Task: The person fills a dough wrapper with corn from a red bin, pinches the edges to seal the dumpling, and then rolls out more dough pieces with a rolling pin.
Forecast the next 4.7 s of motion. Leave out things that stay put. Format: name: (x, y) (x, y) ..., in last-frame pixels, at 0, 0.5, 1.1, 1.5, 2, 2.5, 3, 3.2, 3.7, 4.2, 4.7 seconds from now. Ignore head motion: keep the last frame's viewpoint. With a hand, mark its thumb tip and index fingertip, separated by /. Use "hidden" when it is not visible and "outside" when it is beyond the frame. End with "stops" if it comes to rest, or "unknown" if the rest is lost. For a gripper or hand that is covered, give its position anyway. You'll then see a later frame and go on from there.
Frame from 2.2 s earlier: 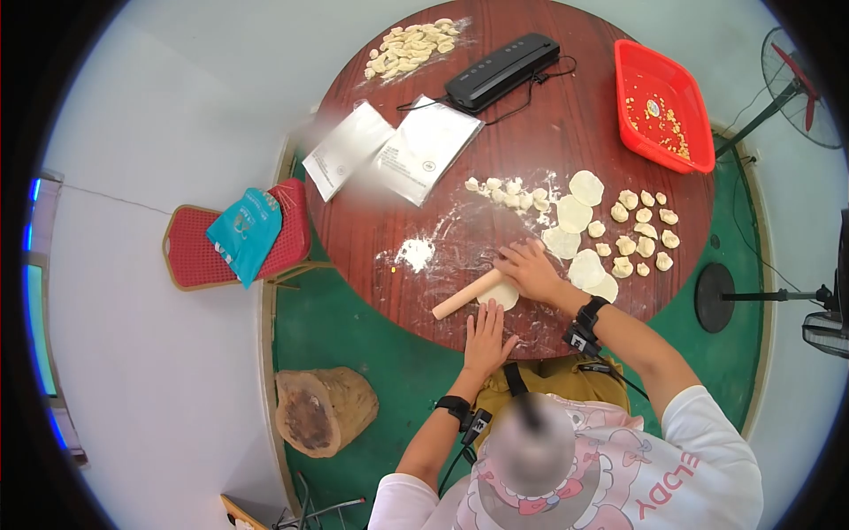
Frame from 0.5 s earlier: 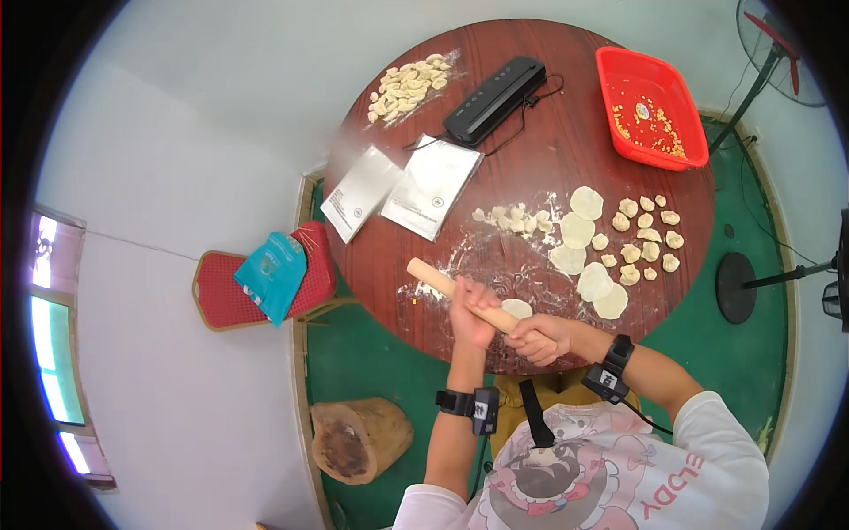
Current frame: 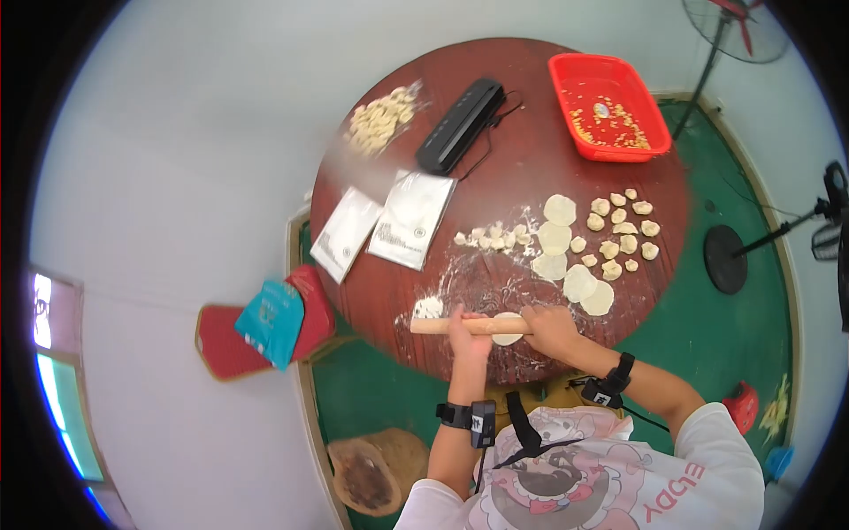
wooden rolling pin: (480, 326) (523, 289) (472, 308) (464, 321) (485, 330) (471, 343) (506, 350) (512, 344) (553, 315) (557, 320) (511, 342)
left hand: (460, 304)/(465, 315) (450, 322)/(433, 301) (415, 298)/(415, 293) (460, 325)/(461, 313) (460, 342)/(455, 334) (470, 352)/(464, 342) (475, 359)/(471, 347) (483, 350)/(482, 335) (454, 324)/(434, 302) (507, 355)/(507, 320) (489, 339)/(486, 313)
right hand: (523, 335)/(532, 322) (536, 333)/(549, 330) (496, 340)/(505, 333) (489, 344)/(495, 335) (480, 340)/(486, 328) (482, 349)/(487, 341) (531, 359)/(539, 350) (542, 352)/(547, 344) (574, 348)/(583, 346) (577, 354)/(586, 351) (540, 354)/(542, 343)

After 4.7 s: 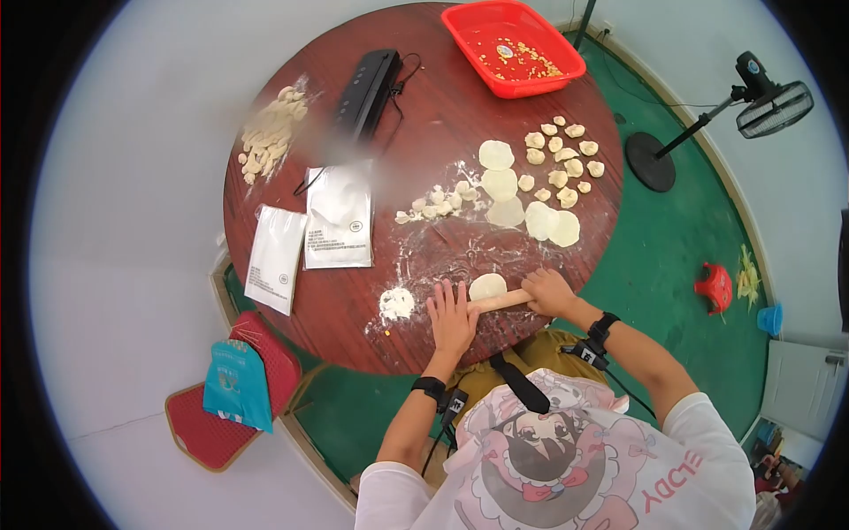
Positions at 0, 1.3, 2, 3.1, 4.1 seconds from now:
wooden rolling pin: (499, 302) (482, 281) (480, 280) (485, 275) (493, 285)
left hand: (475, 308)/(462, 284) (459, 265)/(438, 244) (454, 262)/(430, 245) (457, 266)/(437, 242) (458, 288)/(434, 266)
right hand: (532, 303)/(530, 291) (487, 246)/(480, 217) (486, 248)/(484, 217) (489, 279)/(484, 242) (507, 304)/(500, 264)

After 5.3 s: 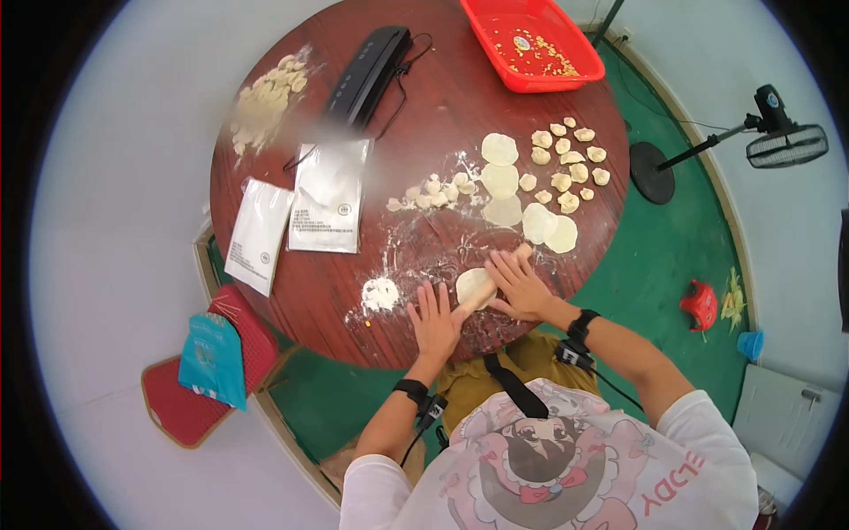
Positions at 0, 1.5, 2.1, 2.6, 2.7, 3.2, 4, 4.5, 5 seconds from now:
wooden rolling pin: (486, 289) (485, 244) stops
left hand: (461, 311)/(442, 285) (462, 309)/(450, 295) (465, 281)/(459, 273) (463, 282)/(456, 274) (461, 285)/(454, 276) (460, 306)/(448, 297) (465, 291)/(460, 290) (433, 310)/(431, 307) (502, 309)/(473, 284)
right hand: (492, 305)/(491, 265) (526, 253)/(520, 234) (508, 260)/(511, 246) (494, 275)/(486, 264) (485, 275)/(474, 264) (465, 282)/(455, 276) (470, 283)/(467, 278) (485, 296)/(486, 294) (507, 298)/(510, 292)

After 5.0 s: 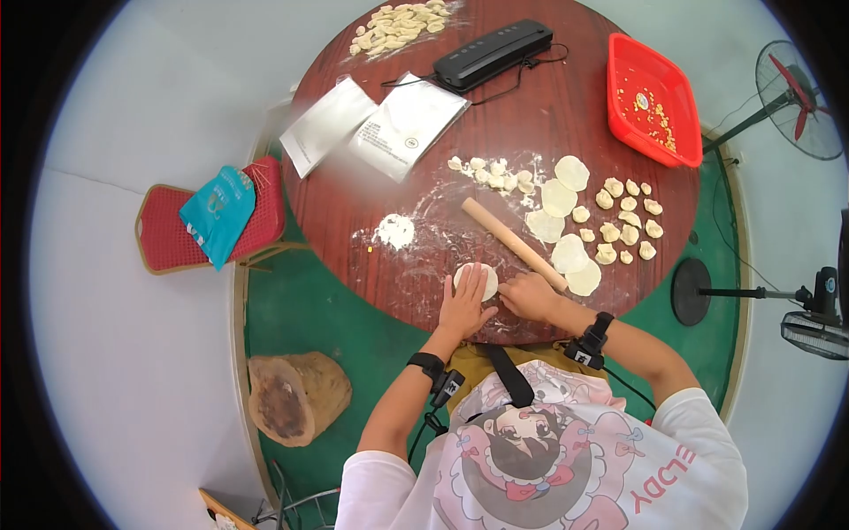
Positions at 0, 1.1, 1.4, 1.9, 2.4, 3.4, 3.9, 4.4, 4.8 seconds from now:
wooden rolling pin: (515, 244) (487, 279) (480, 285) (476, 263) (489, 287) (480, 247) stops
left hand: (495, 308)/(482, 270) (454, 282)/(437, 255) (448, 277)/(431, 251) unknown
right hand: (505, 300)/(510, 297) (505, 285)/(497, 270) (488, 287)/(487, 256) (481, 231)/(484, 201) (505, 298)/(498, 273) (479, 276)/(474, 262) (476, 274)/(474, 262) (478, 288)/(477, 266) (490, 289)/(488, 283)

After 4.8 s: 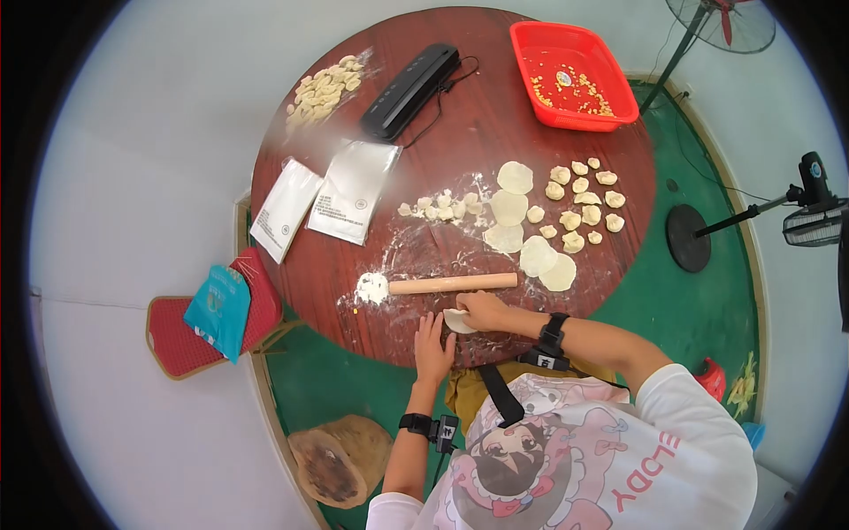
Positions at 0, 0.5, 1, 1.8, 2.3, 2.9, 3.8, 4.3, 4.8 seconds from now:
wooden rolling pin: (454, 284) (454, 284) (454, 284) (454, 284) (454, 284) (415, 301) (396, 290) (420, 259) (446, 265)
round dough wrapper: (459, 321) (542, 265) (536, 292) stops
left hand: (453, 336)/(441, 314) (455, 332)/(445, 312) (457, 335)/(447, 314) (464, 331)/(450, 310) (441, 337)/(434, 335) (408, 297)/(413, 298) (392, 266)/(401, 288) (426, 234)/(427, 250) (408, 288)/(392, 261)
right hand: (469, 315)/(466, 310) (541, 287)/(537, 282) (548, 307)/(544, 299) (534, 313)/(538, 308) (461, 306)/(452, 288) (452, 331)/(439, 306) (446, 330)/(454, 321) (461, 316)/(469, 313) (448, 313)/(461, 312)

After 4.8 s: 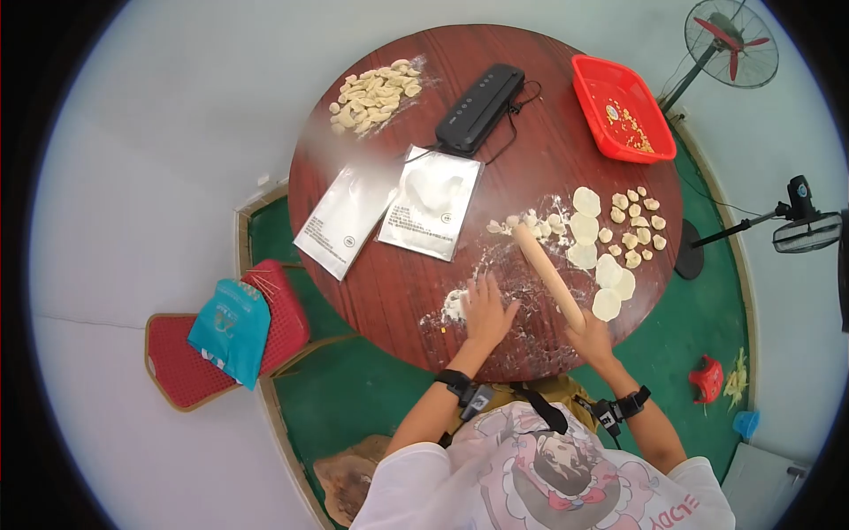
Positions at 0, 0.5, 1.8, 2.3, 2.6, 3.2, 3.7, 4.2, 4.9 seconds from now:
wooden rolling pin: (553, 281) (519, 311) (525, 327) (538, 330) (562, 319) (534, 321) (553, 333) (581, 342) (566, 311)
small dough piece: (494, 227) (494, 227) (494, 227) (494, 227) (494, 227) (494, 227) (494, 227) (494, 227) (487, 256)
left hand: (518, 303)/(497, 277) (479, 321)/(467, 293) (519, 324)/(520, 320) (514, 361)/(499, 357) (528, 353)/(520, 342) (509, 331)/(499, 325) (531, 348)/(516, 351) (501, 241)/(488, 229) (481, 252)/(490, 262)
right hand: (567, 325)/(575, 322) (547, 348)/(556, 341) (541, 347)/(550, 344) (558, 329)/(559, 321) (533, 336)/(534, 328) (566, 322)/(570, 313) (537, 350)/(546, 334) (576, 349)/(584, 338) (562, 318)/(569, 308)

